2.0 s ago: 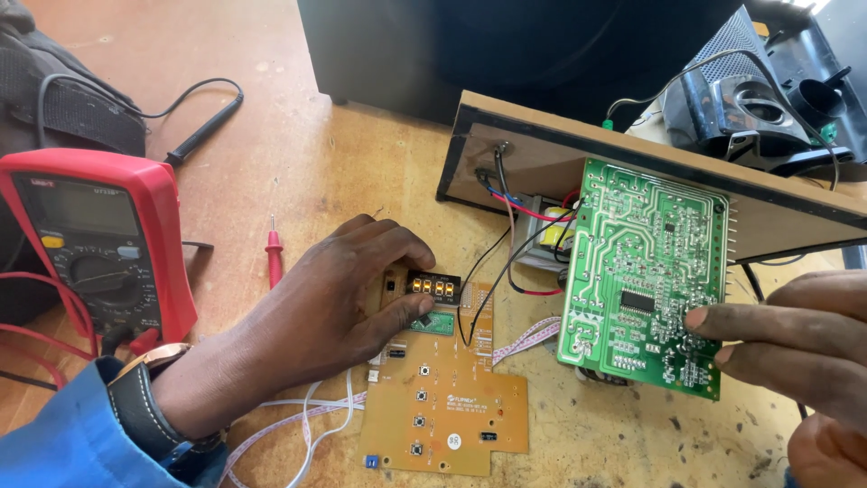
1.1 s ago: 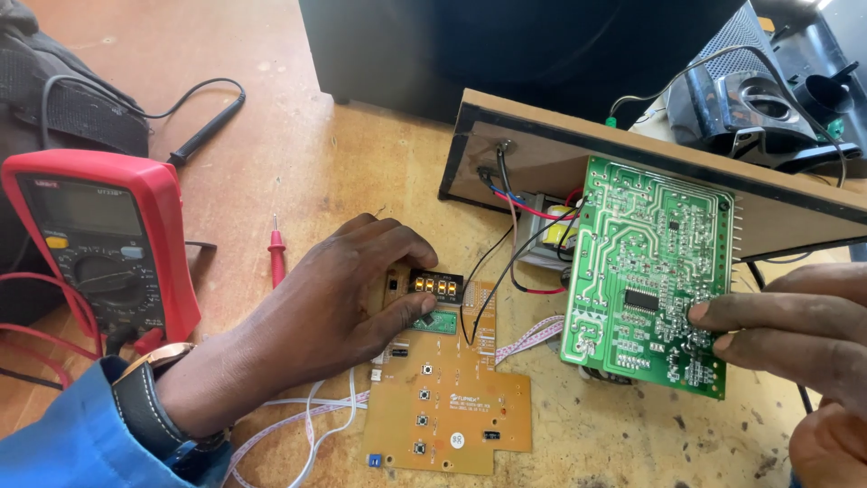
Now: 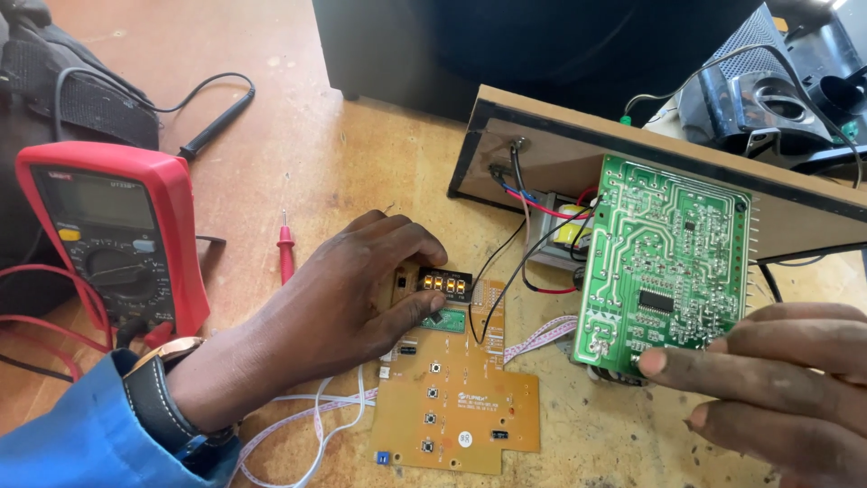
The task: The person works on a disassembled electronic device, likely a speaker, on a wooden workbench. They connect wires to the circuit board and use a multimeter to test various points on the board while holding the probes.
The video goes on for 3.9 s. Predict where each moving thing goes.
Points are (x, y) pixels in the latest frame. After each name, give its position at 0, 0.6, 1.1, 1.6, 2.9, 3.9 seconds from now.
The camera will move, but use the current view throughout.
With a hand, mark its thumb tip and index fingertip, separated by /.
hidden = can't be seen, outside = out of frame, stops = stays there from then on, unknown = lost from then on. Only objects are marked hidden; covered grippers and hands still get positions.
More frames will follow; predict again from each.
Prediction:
orange display and button circuit board: (452, 377) (455, 376) (455, 377) (464, 370) (476, 365) (476, 365)
left hand: (442, 298)/(441, 273) (443, 299)/(442, 275) (444, 298)/(443, 275) (454, 296)/(450, 269) (523, 313)/(497, 262) (519, 106)/(503, 134)
right hand: outside/(695, 424) outside/(706, 421) (810, 436)/(816, 432) (783, 473)/(722, 392) outside/(704, 417) (817, 203)/(798, 214)

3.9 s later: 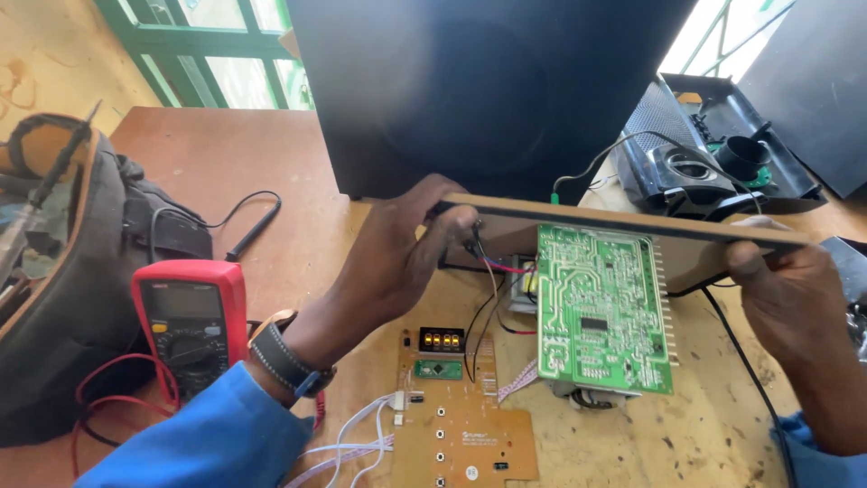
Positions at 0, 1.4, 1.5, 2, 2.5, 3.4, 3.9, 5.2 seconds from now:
wooden amplifier panel with green circuit board: (607, 258) (621, 283) (621, 284) (601, 311) (576, 307) (564, 310) (557, 309) (559, 304)
left hand: (467, 210)/(464, 224) (475, 195)/(482, 209) (477, 198)/(486, 208) (474, 206)/(445, 245) (455, 196)/(444, 239) (457, 212)/(416, 247) (456, 219)/(421, 253) (462, 218)/(448, 257)
right hand: (726, 243)/(724, 252) (721, 185)/(707, 216) (721, 194)/(707, 205) (713, 226)/(700, 214) (662, 248)/(644, 232) (742, 210)/(714, 205) (655, 173)/(631, 174) (646, 195)/(624, 190)

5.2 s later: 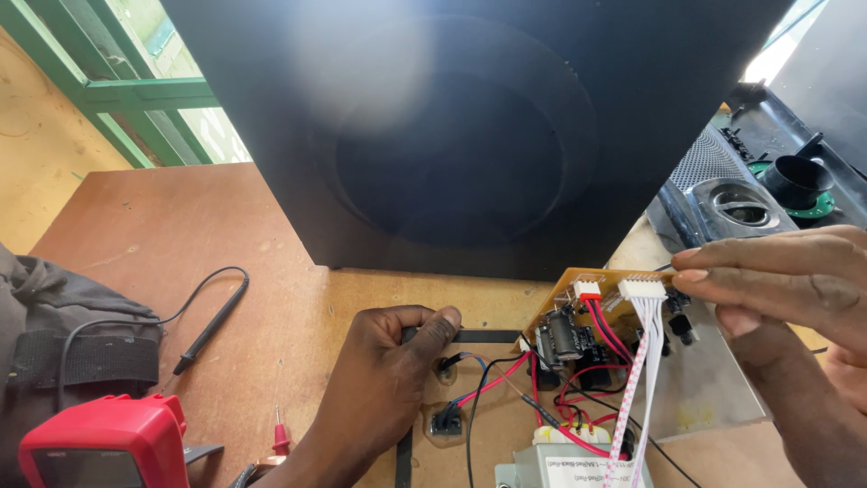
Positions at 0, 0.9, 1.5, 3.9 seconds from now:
wooden amplifier panel with green circuit board: (596, 418) (596, 415) (601, 430) (676, 461)
left hand: (458, 309)/(444, 369) (461, 313)/(454, 367) (454, 311)/(414, 370) (394, 342)/(430, 368)
right hand: (722, 304)/(682, 286) (715, 312)/(673, 285) (778, 264)/(744, 229) outside

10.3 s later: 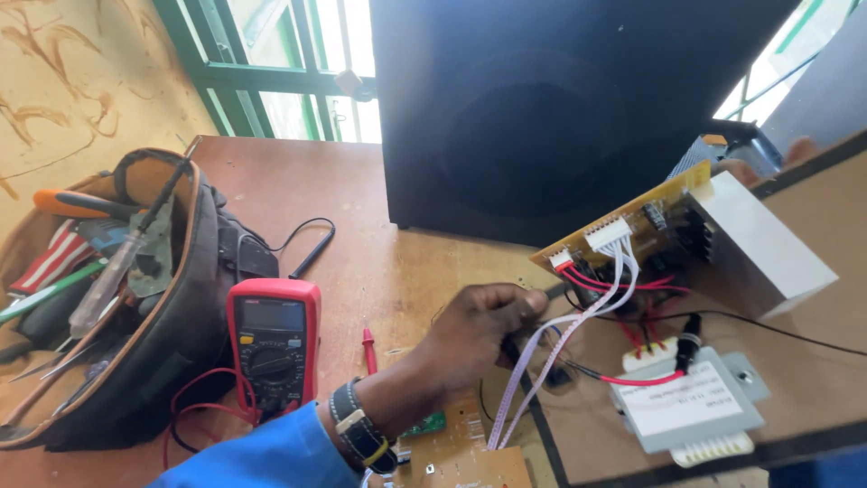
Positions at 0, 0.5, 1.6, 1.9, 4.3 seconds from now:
wooden amplifier panel with green circuit board: (704, 325) (671, 292) (665, 293) (673, 306) (667, 303)
left hand: (546, 295)/(538, 328) (515, 244)/(517, 284) (565, 246)/(557, 246) (576, 256)/(568, 254) (539, 285)/(529, 248)

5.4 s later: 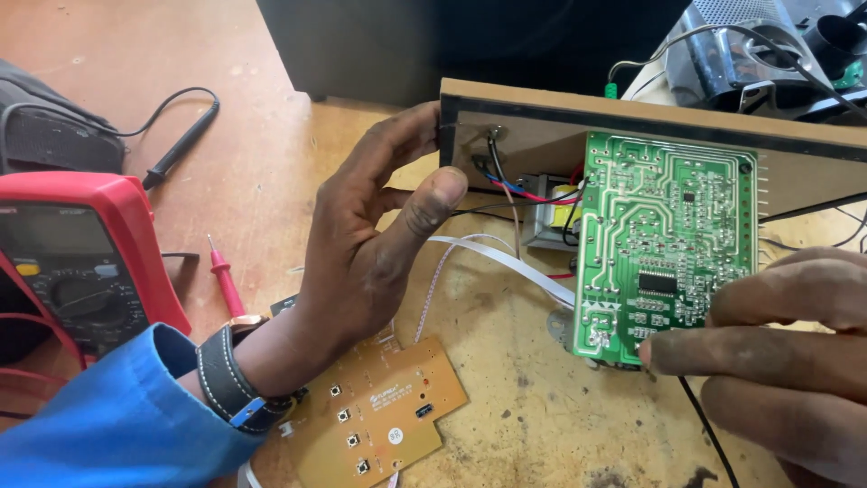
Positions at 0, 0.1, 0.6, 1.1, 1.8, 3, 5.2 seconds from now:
wooden amplifier panel with green circuit board: (664, 183) (664, 182) (665, 181) (662, 179) (654, 180) (653, 185) (781, 227)
red multimeter probe: (226, 282) (226, 282) (226, 282) (226, 282) (226, 282) (226, 282) (859, 391)
left hand: (454, 182)/(450, 110) (451, 180)/(448, 109) (452, 180)/(449, 109) (447, 176)/(449, 107) (442, 180)/(440, 100) (441, 180)/(437, 105) outside
right hand: (706, 435)/(695, 396) outside/(736, 414) (713, 427)/(687, 393) (737, 372)/(755, 391) (726, 356)/(678, 304) (731, 308)/(714, 270) outside

